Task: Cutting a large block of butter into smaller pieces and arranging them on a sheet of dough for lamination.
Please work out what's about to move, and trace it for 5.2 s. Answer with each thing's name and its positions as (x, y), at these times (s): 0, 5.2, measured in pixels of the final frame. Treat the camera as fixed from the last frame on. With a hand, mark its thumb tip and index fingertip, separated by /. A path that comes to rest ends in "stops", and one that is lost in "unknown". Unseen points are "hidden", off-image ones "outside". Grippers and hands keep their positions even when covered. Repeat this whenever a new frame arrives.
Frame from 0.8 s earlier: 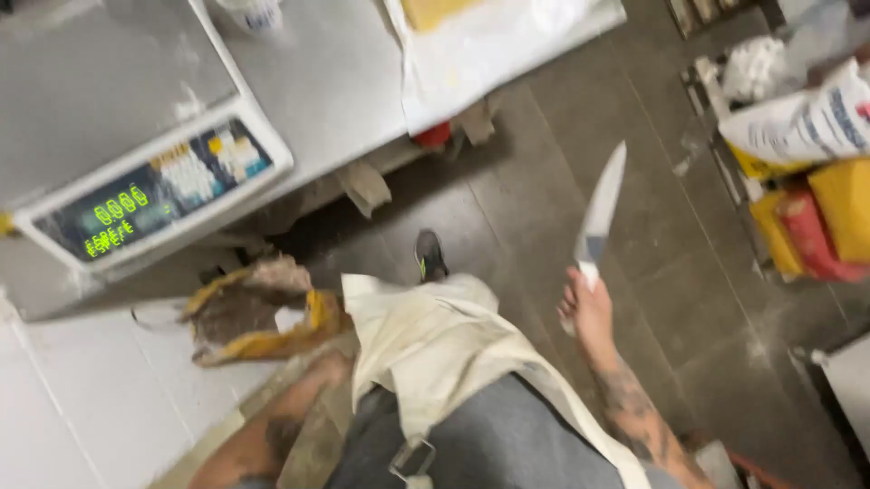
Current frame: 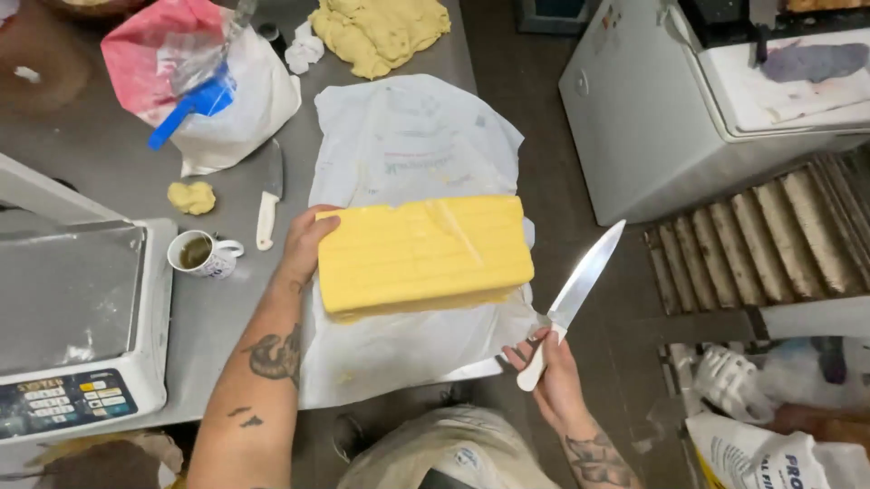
right hand: (554, 331)/(537, 340) (391, 373)/(409, 388)

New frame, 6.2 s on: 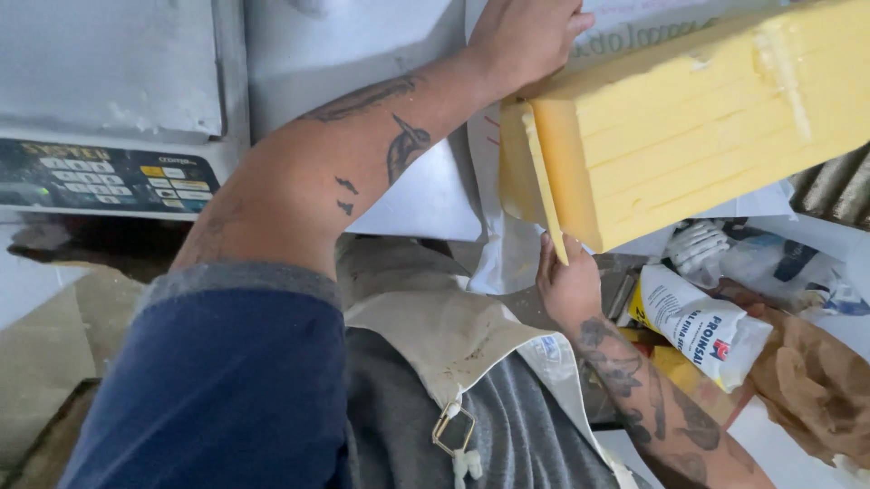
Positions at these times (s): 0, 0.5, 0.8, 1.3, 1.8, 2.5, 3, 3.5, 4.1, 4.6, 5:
large white-handled knife: hidden hidden (549, 221) (579, 254) (571, 304) (524, 223) (526, 219) (528, 219) (559, 249) (490, 262) (450, 261)
large yellow butter block: (707, 122) (708, 99) (694, 102) (680, 94) (654, 140) (635, 168) hidden hidden (688, 175) stops
split butter slice: (530, 170) (530, 170) (530, 170) (530, 170) (530, 170) (530, 170) (530, 170) (530, 170) (567, 250) (520, 198) outside
right hand: (548, 239)/(551, 247) (535, 214)/(536, 234) (546, 231)/(548, 240) (601, 286)/(597, 288) (598, 354)/(595, 339) (538, 274)/(542, 275) (534, 255)/(547, 249) (545, 252)/(557, 245) (550, 250)/(552, 237) (523, 302)/(516, 291) (485, 307)/(482, 290)

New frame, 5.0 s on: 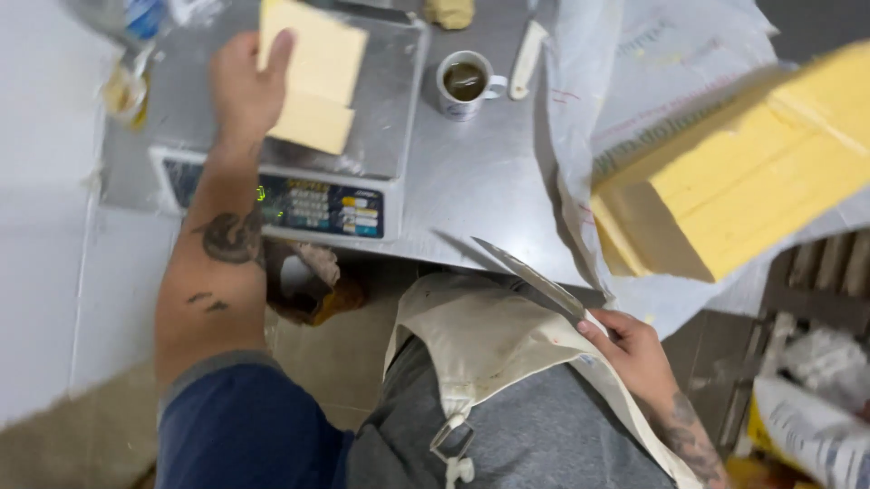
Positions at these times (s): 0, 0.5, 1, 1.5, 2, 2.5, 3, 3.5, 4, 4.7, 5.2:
large white-handled knife: (546, 288) (683, 247) (683, 239) (662, 247) (651, 245) (651, 239) (640, 244) (632, 241) (620, 244) hidden hidden
split butter slice: (313, 75) (288, 78) stops
left hand: (286, 35)/(267, 44) (556, 135)/(556, 133) (695, 94)/(657, 106) (705, 99)/(665, 121) (716, 101)/(662, 125) (695, 98)/(643, 123) (696, 98)/(655, 116) (688, 104)/(663, 119) (672, 113)/(641, 133) (659, 121)/(623, 142) (660, 125)/(622, 145)
right hand: (581, 327)/(575, 317) (717, 323)/(733, 339) (723, 301)/(737, 311) (705, 307)/(723, 319) (692, 305)/(713, 316) (691, 301)/(710, 313) (675, 297)/(695, 309) (665, 295)/(687, 307) (660, 296)/(669, 294) (649, 301)/(655, 298) (642, 304)/(645, 289)

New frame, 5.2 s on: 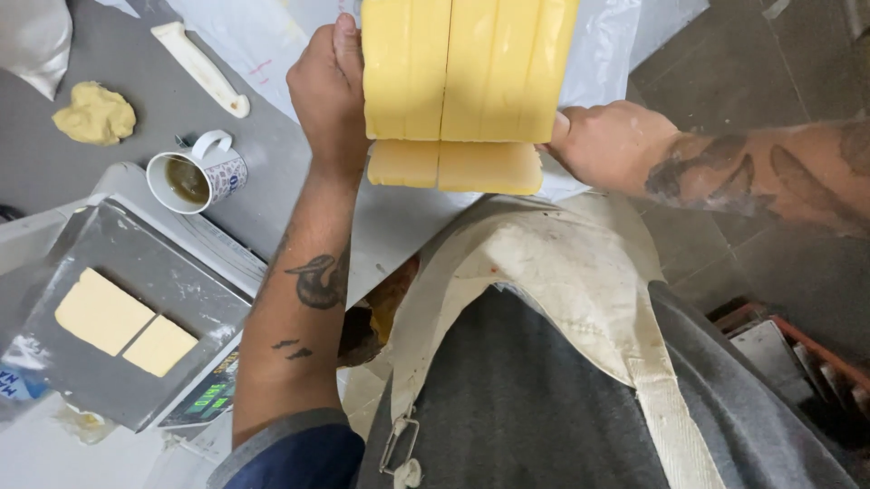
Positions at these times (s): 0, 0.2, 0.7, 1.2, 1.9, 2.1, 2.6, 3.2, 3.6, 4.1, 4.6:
large white-handled knife: hidden hidden hidden (480, 119) (591, 146) (749, 182) (501, 173) (499, 155) (509, 145) (550, 180) (492, 133)
large yellow butter block: (465, 68) (465, 68) (465, 68) (465, 68) (465, 68) (465, 68) (510, 125) (509, 107) (514, 85) outside outside
broken butter slices: (455, 167) (455, 167) (455, 167) (455, 167) (473, 184) (472, 180) (489, 184) (489, 184) (489, 184) (519, 195) (204, 376)
left hand: (344, 24)/(348, 78) (345, 25)/(353, 73) (350, 26)/(355, 73) (474, 227)/(421, 174) (474, 195)/(478, 183) (457, 185)/(467, 182) (497, 145)/(471, 73) (503, 153)/(486, 62) (492, 142)/(481, 58) (488, 207)/(482, 193) (161, 368)/(168, 368)
right hand: (556, 155)/(551, 128) (548, 153)/(561, 132) (564, 145)/(569, 146) (547, 137)/(562, 132) (661, 169)/(696, 161) (851, 217)/(845, 208) (549, 198)/(567, 185) (526, 162)/(543, 154) (526, 158)/(545, 144) (568, 169)/(577, 147) (560, 150)/(568, 124)

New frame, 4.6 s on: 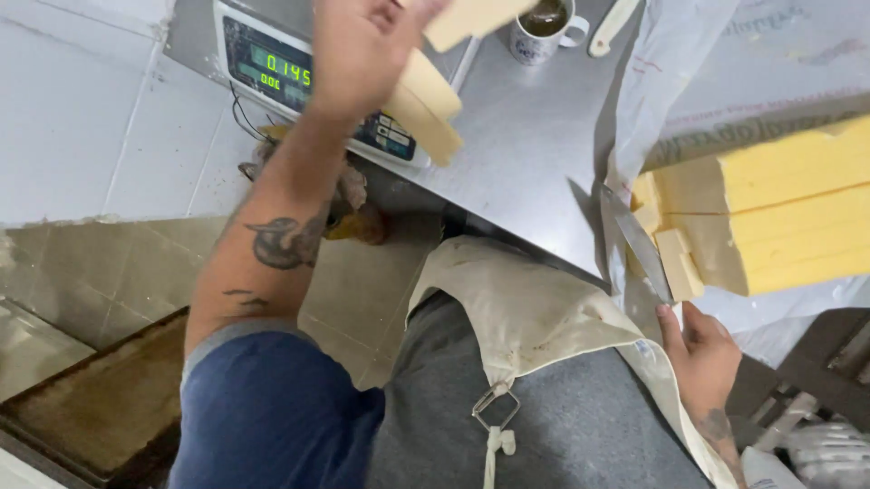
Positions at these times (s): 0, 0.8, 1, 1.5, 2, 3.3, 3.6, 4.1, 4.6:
large white-handled knife: (644, 255) (604, 258) (618, 287) (632, 287) (619, 262) (755, 247) (729, 242) (713, 248) (698, 244)
broken butter slices: (438, 68) outside stops
small butter strip: (678, 264) (678, 264) (678, 264) (632, 263) (626, 220) outside stops
left hand: (450, 24)/(438, 31) (573, 178)/(580, 166) (641, 254)/(668, 207) (611, 261)/(616, 254) (598, 211)/(601, 209) (690, 210)/(699, 132) (715, 131)/(717, 127) outside/(807, 125) (834, 109)/(749, 119)
right hand: (665, 310)/(676, 308) (617, 313)/(637, 310) (624, 308)/(645, 299) (631, 301)/(638, 289) (638, 301)/(650, 290) (762, 345)/(764, 346) (746, 330)/(752, 343) (727, 320)/(742, 344) (714, 319)/(734, 343)

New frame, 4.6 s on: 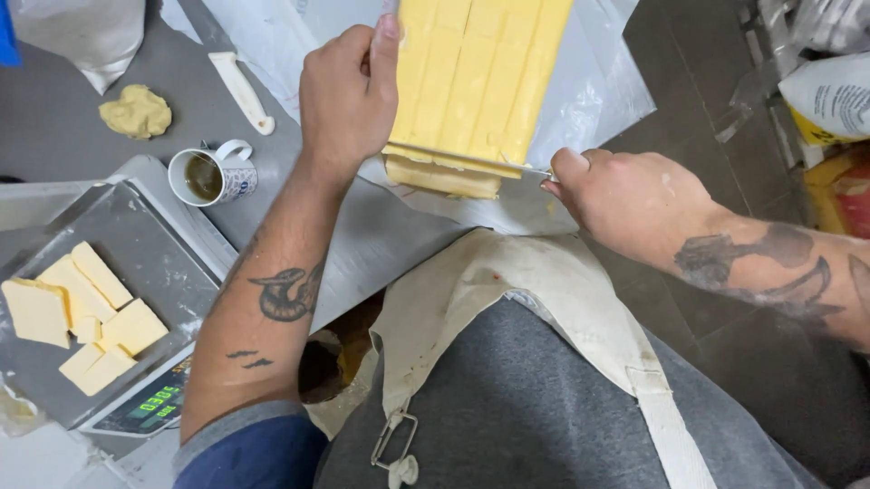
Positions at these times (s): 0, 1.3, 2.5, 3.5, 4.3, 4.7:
large white-handled knife: (478, 160) (476, 168) (456, 161) (478, 171) hidden hidden
left hand: (386, 22)/(370, 81) (417, 54)/(376, 96) (361, 37)/(374, 99) (360, 36)/(377, 89) (375, 49)/(368, 98) (375, 51)/(368, 101)
right hand: (552, 191)/(587, 181) (534, 194)/(566, 188) (524, 194)/(552, 193) (511, 199)/(538, 195) (528, 185)/(518, 176) (537, 187)/(535, 184)

